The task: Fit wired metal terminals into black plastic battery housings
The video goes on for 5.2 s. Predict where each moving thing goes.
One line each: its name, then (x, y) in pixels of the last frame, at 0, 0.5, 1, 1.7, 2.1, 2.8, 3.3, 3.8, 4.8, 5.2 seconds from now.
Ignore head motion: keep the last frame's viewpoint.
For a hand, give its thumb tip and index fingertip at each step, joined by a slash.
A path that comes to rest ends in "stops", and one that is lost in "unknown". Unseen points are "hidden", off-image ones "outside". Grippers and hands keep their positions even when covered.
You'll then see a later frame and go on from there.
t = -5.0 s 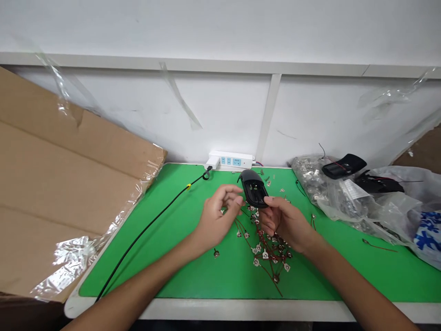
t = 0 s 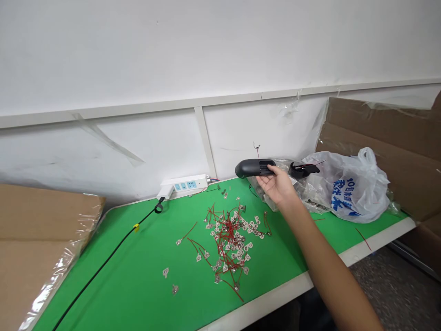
black plastic battery housing: (256, 168) (241, 176) (212, 212) (191, 206) (205, 220) (186, 212) (196, 217) (197, 218) (200, 219) (201, 219)
metal terminal with red wire: hidden hidden hidden hidden hidden (206, 209) (203, 215) (201, 219) (205, 218) (206, 218)
right hand: (267, 166)/(268, 166) (254, 178)/(254, 166) (225, 204)/(226, 198) (214, 227)/(213, 220) (220, 222)/(214, 222) (216, 212)/(215, 214) (213, 217)/(212, 220) (212, 221)/(211, 224) (212, 220)/(214, 224) (212, 220)/(215, 225)

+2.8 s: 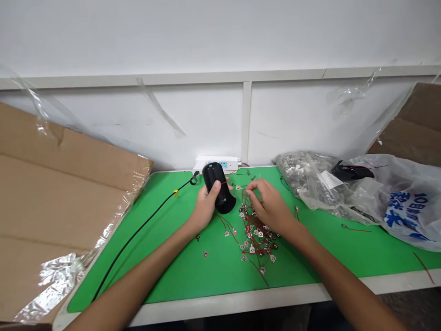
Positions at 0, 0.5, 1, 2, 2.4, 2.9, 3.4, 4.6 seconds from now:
black plastic battery housing: (218, 187) (227, 193) (228, 195) (231, 196) (232, 196) (232, 197) stops
metal terminal with red wire: (239, 188) (236, 193) (233, 196) (237, 196) (238, 196) (238, 197) (238, 199) (240, 202)
left hand: (220, 181)/(227, 179) (235, 194)/(234, 186) (237, 198)/(235, 189) (239, 197)/(237, 189) (240, 198)/(238, 189) (242, 200)/(239, 191) (243, 201)/(240, 191) (242, 207)/(239, 188)
right hand: (249, 192)/(247, 194) (246, 197)/(244, 199) (244, 200)/(242, 203) (244, 200)/(245, 204) (244, 200)/(245, 204) (243, 200)/(245, 205) (243, 200)/(245, 207) (243, 203)/(244, 210)

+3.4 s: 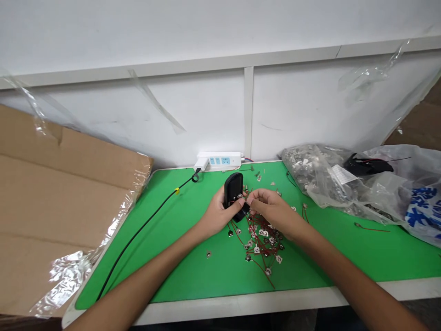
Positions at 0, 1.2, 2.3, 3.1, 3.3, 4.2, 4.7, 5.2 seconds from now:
black plastic battery housing: (236, 195) (237, 198) (239, 198) (238, 200) (237, 200) (238, 202) (241, 213) (241, 222)
left hand: (246, 199)/(243, 188) (245, 205)/(241, 185) (244, 204)/(238, 180) (247, 208)/(246, 188) (247, 209)/(247, 190) (247, 211)/(246, 196) (249, 223)/(248, 198) (245, 231)/(249, 204)
right hand: (247, 198)/(248, 205) (246, 201)/(247, 208) (247, 203)/(246, 206) (246, 202)/(248, 209) (246, 201)/(248, 209) (246, 206)/(248, 212) (243, 210)/(253, 215) (243, 220)/(254, 222)

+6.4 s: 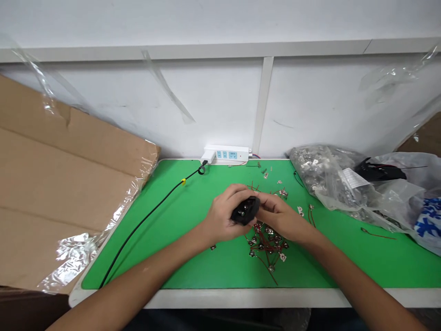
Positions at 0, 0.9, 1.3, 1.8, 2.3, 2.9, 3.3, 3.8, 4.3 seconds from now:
black plastic battery housing: (245, 211) (247, 202) (248, 204) (250, 207) (252, 204) (238, 191) (241, 205) (248, 214) (249, 216)
metal terminal with red wire: hidden (254, 192) (254, 196) (254, 195) (256, 192) (245, 191) (245, 203) (250, 214) (251, 216)
left hand: (256, 220)/(257, 197) (259, 216)/(248, 189) unknown
right hand: (247, 211)/(250, 216) (254, 195)/(260, 192) (256, 196)/(254, 199) (256, 196)/(254, 201) (253, 195)/(255, 200) (257, 193)/(252, 194) (262, 201)/(253, 184) (254, 217)/(247, 193) (255, 218)/(251, 203)

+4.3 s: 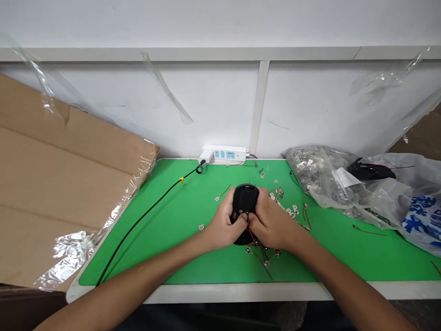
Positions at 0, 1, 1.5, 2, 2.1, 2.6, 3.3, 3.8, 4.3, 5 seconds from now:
black plastic battery housing: (245, 213) (245, 212) (243, 198) (249, 198) (248, 197) (245, 201) (240, 197) (263, 241) (256, 222) (257, 221)
metal terminal with red wire: (247, 213) (247, 212) (246, 198) (251, 194) (251, 193) (247, 197) (244, 195) hidden hidden hidden
left hand: (251, 214)/(253, 196) (252, 212)/(252, 196) (237, 191)/(249, 181) (241, 188)/(254, 189) (241, 187)/(254, 190) (239, 190)/(253, 194) (233, 185)/(246, 181) (257, 243)/(267, 226) (256, 232)/(265, 208) (253, 227)/(264, 209)
right hand: (251, 216)/(247, 201) (250, 212)/(248, 201) (252, 197)/(258, 176) (253, 192)/(254, 194) (253, 192)/(254, 193) (249, 195)/(250, 199) (254, 193)/(255, 178) (263, 190)/(236, 212) (262, 190)/(243, 202) (263, 189)/(240, 196)

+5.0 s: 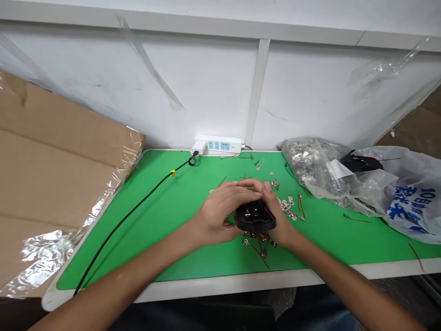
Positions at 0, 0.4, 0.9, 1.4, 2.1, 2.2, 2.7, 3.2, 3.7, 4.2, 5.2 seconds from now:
black plastic battery housing: (255, 214) (256, 202) (264, 209) (268, 203) (218, 154) (218, 155) (224, 158) (228, 159) stops
left hand: (250, 220)/(262, 202) (250, 214)/(263, 186) (253, 217)/(265, 187) (248, 196)/(262, 214) (224, 168)/(225, 170) (224, 168)/(225, 170) (228, 171)/(229, 173) (231, 174)/(232, 175) stops
right hand: (262, 181)/(237, 189) (267, 173)/(238, 191) (276, 177)/(252, 176) unknown

